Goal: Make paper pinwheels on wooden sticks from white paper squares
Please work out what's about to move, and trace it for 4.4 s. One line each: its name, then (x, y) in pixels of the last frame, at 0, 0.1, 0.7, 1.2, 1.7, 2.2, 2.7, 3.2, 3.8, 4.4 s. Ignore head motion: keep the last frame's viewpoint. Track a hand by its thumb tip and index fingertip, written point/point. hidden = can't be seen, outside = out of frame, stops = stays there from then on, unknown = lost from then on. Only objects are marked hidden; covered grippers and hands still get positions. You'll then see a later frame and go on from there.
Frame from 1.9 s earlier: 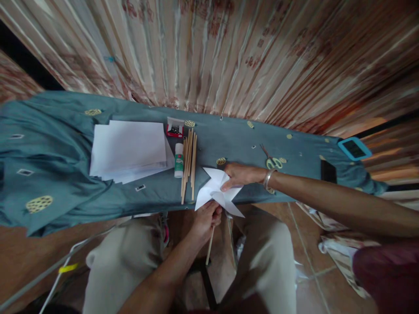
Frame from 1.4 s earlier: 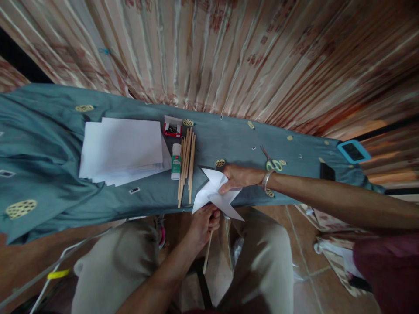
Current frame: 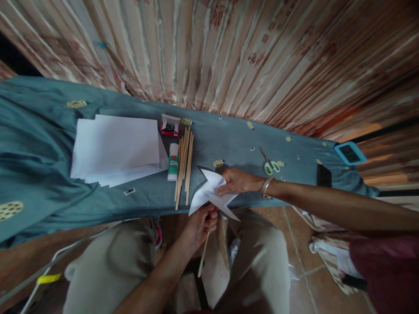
white paper pinwheel on a wooden stick: (213, 194) (214, 195) (214, 195) (223, 189) (230, 181) (245, 171) (246, 156) (244, 147) (242, 147) (246, 148)
left hand: (219, 206)/(213, 210) (219, 205)/(213, 210) (221, 204)/(215, 210) (230, 201)/(222, 208) (234, 192)/(226, 200) (250, 186)/(239, 190) (255, 172)/(246, 178) (251, 175)/(244, 173) (243, 181)/(236, 178) (238, 181)/(235, 180)
right hand: (216, 195)/(226, 195) (215, 195)/(226, 195) (217, 196)/(225, 194) (224, 190)/(222, 161) (251, 174)/(257, 146) (233, 225)/(225, 219) (232, 209)/(228, 211) (230, 194)/(226, 196) (253, 194)/(243, 193) (272, 153)/(277, 127)

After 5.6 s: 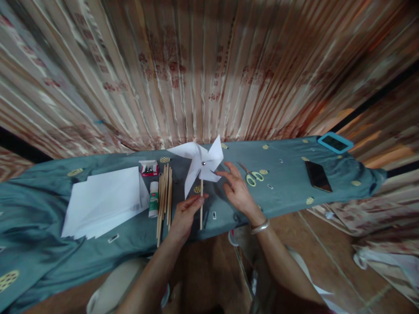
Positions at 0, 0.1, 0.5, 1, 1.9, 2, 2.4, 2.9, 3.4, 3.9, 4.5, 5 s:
white paper pinwheel on a wooden stick: (202, 167) (202, 167) (204, 168) (195, 161) (202, 158) (207, 159) (219, 163) (213, 161) (208, 156) (214, 155) (240, 137) (281, 136)
left hand: (205, 199)/(205, 196) (205, 198)/(205, 196) (206, 200)/(207, 197) (200, 194)/(200, 190) (202, 197)/(200, 193) (204, 199)/(202, 195) (210, 203)/(208, 200) (208, 200)/(205, 197) (208, 197)/(207, 192) (215, 196)/(213, 191) (218, 197)/(214, 190) (216, 200)/(212, 193)
right hand: (226, 186)/(214, 175) (224, 189)/(210, 183) (244, 173)/(235, 167) (214, 196)/(214, 202) (225, 183)/(225, 190) (243, 168)/(238, 164) (249, 174)/(238, 158) (217, 195)/(207, 196) (207, 198)/(205, 199) (210, 191)/(211, 189) (237, 166)/(237, 170) (284, 158)/(287, 159)

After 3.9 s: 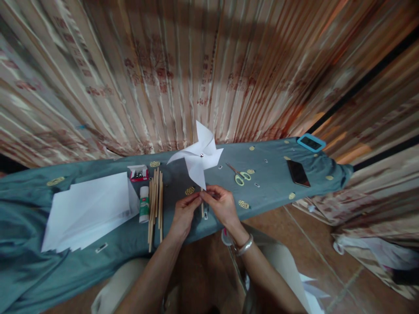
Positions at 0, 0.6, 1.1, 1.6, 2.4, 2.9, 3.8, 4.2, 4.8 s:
white paper pinwheel on a wooden stick: (202, 158) (224, 141) (264, 139) (265, 143) (266, 150) stops
wooden stick: hidden hidden hidden hidden hidden (156, 201) (184, 197) (185, 199) (160, 203)
left hand: (205, 197)/(204, 193) (208, 197)/(204, 191) (206, 201)/(203, 194) (206, 207)/(203, 201) (201, 209)/(200, 205) (157, 206)/(160, 202) (161, 201)/(163, 198) (130, 207)/(131, 199) (122, 213)/(121, 206)
right hand: (200, 193)/(201, 190) (224, 167)/(225, 172) (268, 158)/(271, 159) unknown

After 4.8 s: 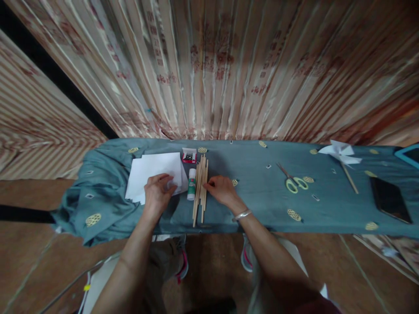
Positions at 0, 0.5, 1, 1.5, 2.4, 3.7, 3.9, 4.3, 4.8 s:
white paper square: (162, 173) (162, 174) (166, 163) (237, 187) (240, 186) (235, 184) stops
left hand: (174, 185)/(173, 178) (169, 180)/(170, 181) (167, 177)/(164, 174) (239, 207)/(244, 206) (228, 199)/(229, 185) (227, 202)/(232, 192) (227, 202)/(231, 192) (236, 210)/(238, 198) (237, 213)/(237, 196)
right hand: (205, 184)/(207, 188) (210, 182)/(211, 186) (218, 180)/(218, 186) (257, 182)/(257, 176) (250, 186)/(246, 182) (245, 180)/(243, 173) stops

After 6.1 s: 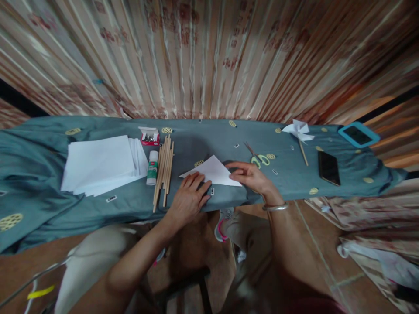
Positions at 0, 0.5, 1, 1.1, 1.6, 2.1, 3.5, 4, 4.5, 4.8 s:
white paper square: (212, 171) (215, 174) (200, 176) (199, 177) (199, 178) (198, 178) (204, 173) stops
left hand: (208, 195)/(210, 181) (212, 199)/(215, 187) (212, 201)/(214, 187) (211, 202)/(213, 187) (201, 202)/(202, 188) (201, 201)/(201, 185) (201, 201)/(199, 181) (202, 197)/(200, 181) stops
right hand: (228, 175)/(223, 167) (230, 180)/(225, 176) (203, 171)/(201, 172) (201, 172)/(199, 173) (200, 172)/(198, 172) (199, 172)/(198, 172) (213, 170)/(216, 156) (197, 193)/(197, 176) (205, 189)/(208, 171) (208, 180)/(214, 166)

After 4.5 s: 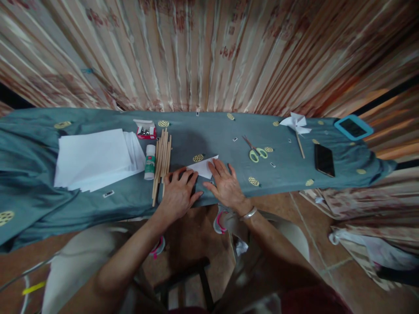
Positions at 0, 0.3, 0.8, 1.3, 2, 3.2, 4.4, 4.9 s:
white paper square: (204, 167) (203, 167) (204, 168) (204, 168) (205, 166) (205, 167) (205, 154) (201, 160)
left hand: (200, 191)/(198, 175) (200, 190)/(198, 174) (200, 190)/(199, 175) (200, 190)/(197, 174) (198, 189)/(197, 174) (198, 190)/(196, 175) (202, 166)/(202, 166) (201, 167)/(200, 167)
right hand: (203, 183)/(206, 165) (206, 174)/(212, 159) (210, 170)/(212, 159) (208, 174)/(212, 159) (218, 153)/(218, 148) (221, 172)/(214, 163) (218, 149)/(218, 144) (220, 156)/(217, 152)

